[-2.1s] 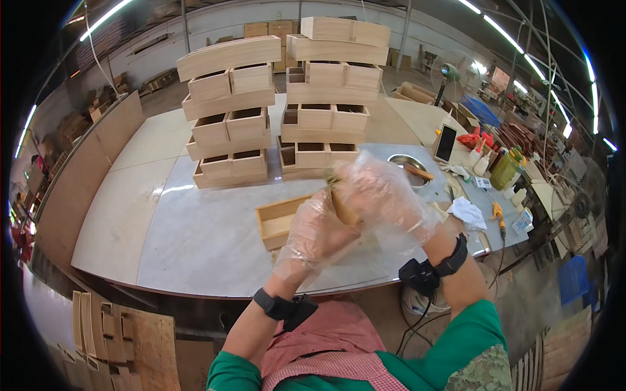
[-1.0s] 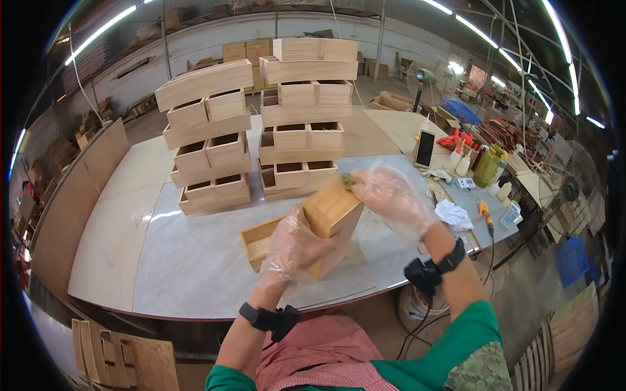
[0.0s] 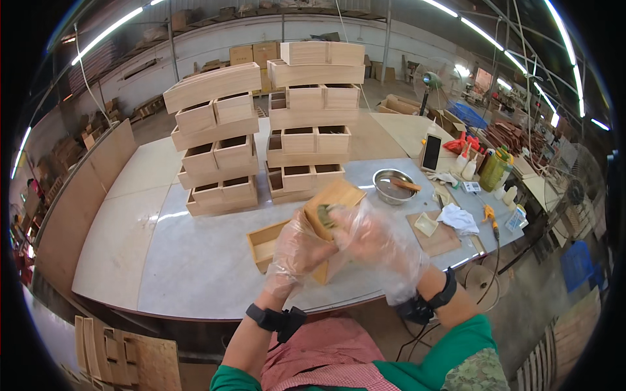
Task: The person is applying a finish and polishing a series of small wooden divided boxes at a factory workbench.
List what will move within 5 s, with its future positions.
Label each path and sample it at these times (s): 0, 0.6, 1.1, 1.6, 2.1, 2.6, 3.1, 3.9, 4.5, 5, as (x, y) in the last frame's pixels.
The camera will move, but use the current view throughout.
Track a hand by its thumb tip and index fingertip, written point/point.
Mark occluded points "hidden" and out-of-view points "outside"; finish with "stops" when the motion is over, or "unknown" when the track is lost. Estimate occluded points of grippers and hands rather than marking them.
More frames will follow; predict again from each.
rectangular wooden box: (331, 223) (298, 242) (320, 294) (316, 283) (315, 283) (321, 279) (325, 276) (326, 275) (327, 274) (320, 278)
small green polishing cloth: (326, 215) (373, 230) (365, 271) (356, 247) (349, 249) (321, 258) (269, 270) (282, 302) (288, 281) (368, 250)
left hand: (339, 239)/(319, 208) (289, 247)/(268, 232) (307, 329)/(300, 325) (289, 317)/(274, 271) (300, 315)/(279, 278) (301, 314)/(278, 276) (300, 309)/(285, 276) (300, 311)/(283, 277) stops
right hand: (343, 233)/(335, 215) (371, 245)/(370, 230) (366, 284)/(366, 270) (362, 261)/(360, 246) (351, 260)/(356, 259) (321, 273)/(322, 265) (282, 285)/(278, 272) (306, 311)/(307, 305) (311, 287)/(312, 281) (373, 265)/(373, 258)

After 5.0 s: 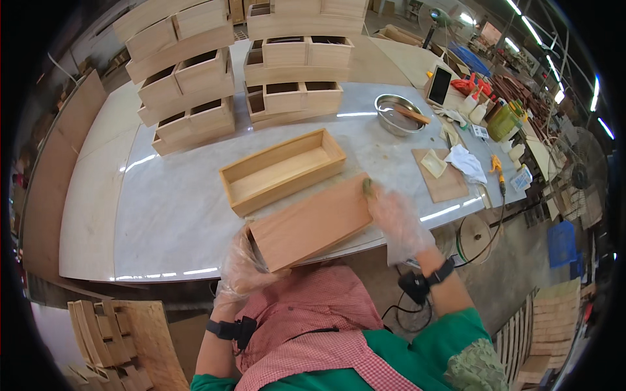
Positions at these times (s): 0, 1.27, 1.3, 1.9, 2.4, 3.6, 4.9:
rectangular wooden box: (311, 223) (271, 267) (259, 277) (63, 353) (70, 352) hidden (81, 348)
rectangular wooden box: (283, 171) (283, 171) (283, 171) (283, 171) (283, 171) (279, 177) (304, 194)
small green polishing cloth: (368, 187) (369, 187) (366, 188) (293, 208) hidden (401, 123) (302, 206)
left hand: (290, 271)/(269, 225) (216, 270)/(240, 244) (208, 280)/(232, 250) (99, 339)/(96, 335) (93, 347)/(95, 347) (233, 231)/(234, 206) (292, 251)/(266, 223)
right hand: (373, 205)/(374, 198) (357, 204)/(349, 182) (354, 206)/(345, 184) (290, 227)/(273, 210) (283, 234)/(265, 220) (403, 127)/(404, 127) (324, 204)/(324, 196)

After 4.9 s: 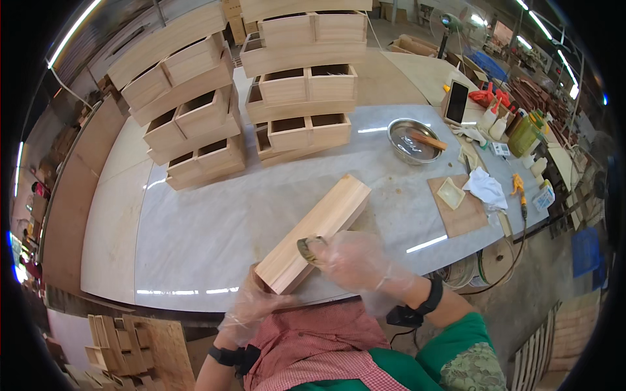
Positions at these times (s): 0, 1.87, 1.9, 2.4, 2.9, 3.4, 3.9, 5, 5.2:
rectangular wooden box: (313, 235) (319, 219) (320, 220) (328, 217) (324, 220) (318, 224) (314, 223) (294, 207) (293, 215)
small green polishing cloth: (309, 249) (271, 276) (279, 264) (279, 252) (272, 295) (341, 196) (360, 167) (277, 181) (248, 206)
left hand: (297, 295)/(275, 265) (303, 286)/(279, 261) (303, 285)/(278, 259) (303, 283)/(277, 256) (298, 288)/(285, 264) (303, 283)/(278, 256) (302, 285)/(278, 256) (279, 260)/(251, 197) (276, 261)/(257, 204)
right hand: (331, 247)/(332, 239) (296, 270)/(299, 261) (299, 264)/(302, 255) (289, 265)/(289, 257) (282, 301)/(274, 292) (338, 217)/(337, 212) (364, 178)/(363, 171) (294, 195)/(289, 175) (276, 224)/(272, 214)

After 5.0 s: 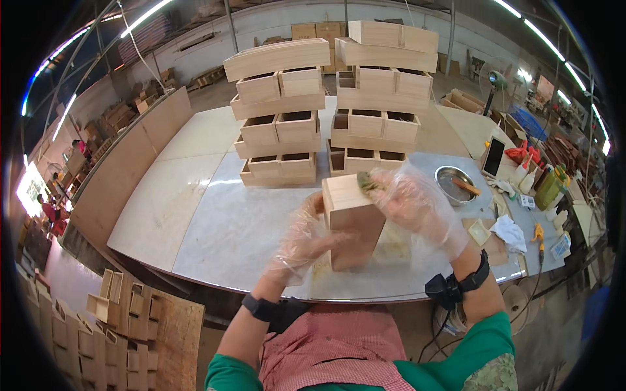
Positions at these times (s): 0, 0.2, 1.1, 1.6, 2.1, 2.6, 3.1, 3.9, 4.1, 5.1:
rectangular wooden box: (354, 220) (349, 226) (352, 225) (355, 220) (353, 219) (358, 219) (354, 221) (357, 252) stops
small green polishing cloth: (366, 183) (340, 197) (345, 194) (327, 207) (326, 205) (378, 158) (401, 193) (398, 219) (348, 241) (361, 237)
left hand: (352, 242)/(337, 195) (349, 244)/(340, 201) (354, 241)/(340, 202) (353, 241)/(339, 202) (355, 238)/(338, 201) (351, 242)/(334, 206) (356, 237)/(333, 204) (349, 271)/(331, 222) (327, 304)/(316, 262) (334, 287)/(320, 267)
right hand: (377, 194)/(373, 181) (358, 213)/(357, 206) (365, 210)/(360, 201) (348, 231)/(345, 213) (354, 224)/(344, 208) (382, 172)/(375, 161) (403, 201)/(398, 191) (400, 229)/(402, 228) (352, 259)/(353, 255) (374, 247)/(372, 246)

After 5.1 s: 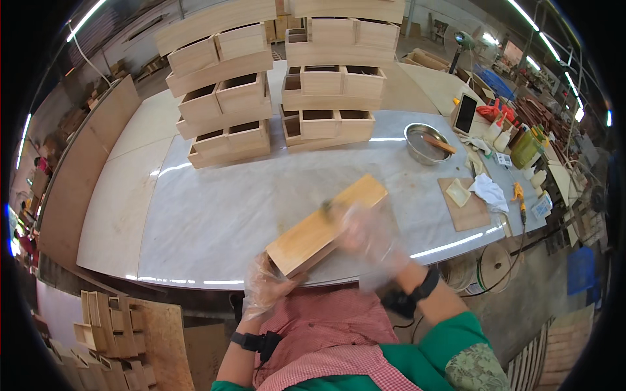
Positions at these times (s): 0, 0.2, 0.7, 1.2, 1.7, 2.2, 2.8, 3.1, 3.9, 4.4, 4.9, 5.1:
rectangular wooden box: (326, 226) (326, 226) (325, 225) (326, 222) (326, 226) (324, 224) (324, 225) (327, 223) (300, 212) (315, 177) (323, 179) (327, 168)
small green polishing cloth: (329, 209) (360, 198) (386, 178) (291, 242) (284, 249) (274, 244) (338, 219) (311, 243) (340, 180) (280, 208) (311, 130) (288, 192)
left hand: (306, 271)/(287, 250) (306, 273)/(285, 251) (304, 276)/(284, 247) (303, 272)/(285, 248) (303, 271)/(288, 251) (304, 271)/(290, 254) (306, 271)/(290, 249) (306, 271)/(290, 249) (310, 253)/(271, 203) (328, 225)/(297, 188) (339, 216)/(312, 190) (342, 219)/(310, 190)
right hand: (345, 220)/(342, 218) (361, 207)/(361, 201) (384, 192)/(388, 186) (312, 250)/(313, 244) (298, 265)/(288, 252) (289, 259)/(283, 245) (344, 228)/(341, 218) (328, 252)/(324, 240) (353, 208)/(344, 182) (316, 211)/(313, 204) (320, 170)/(323, 160) (318, 198)/(307, 179)

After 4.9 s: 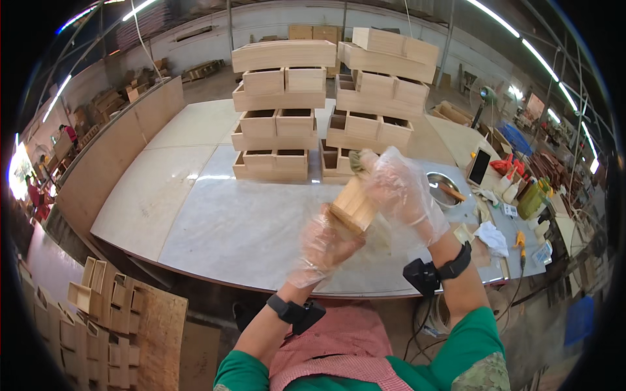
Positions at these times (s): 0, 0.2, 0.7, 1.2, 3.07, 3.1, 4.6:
rectangular wooden box: (356, 203) (360, 195) (355, 197) (355, 200) (350, 253) (349, 254) (357, 246)
small green polishing cloth: (357, 162) (330, 207) (358, 203) (367, 163) (387, 236) (387, 235) (306, 236)
left hand: (364, 234)/(346, 211) (366, 237)/(344, 210) (361, 231)/(342, 211) (365, 238)/(341, 215) (342, 292)/(335, 291) (336, 299)/(325, 298) (327, 286)/(313, 253)
right hand: (359, 192)/(362, 186) (352, 215)/(346, 199) (365, 228)/(368, 225) (373, 182)/(376, 172) (388, 249)/(389, 238) (390, 247)/(391, 237) (318, 259)/(318, 252)

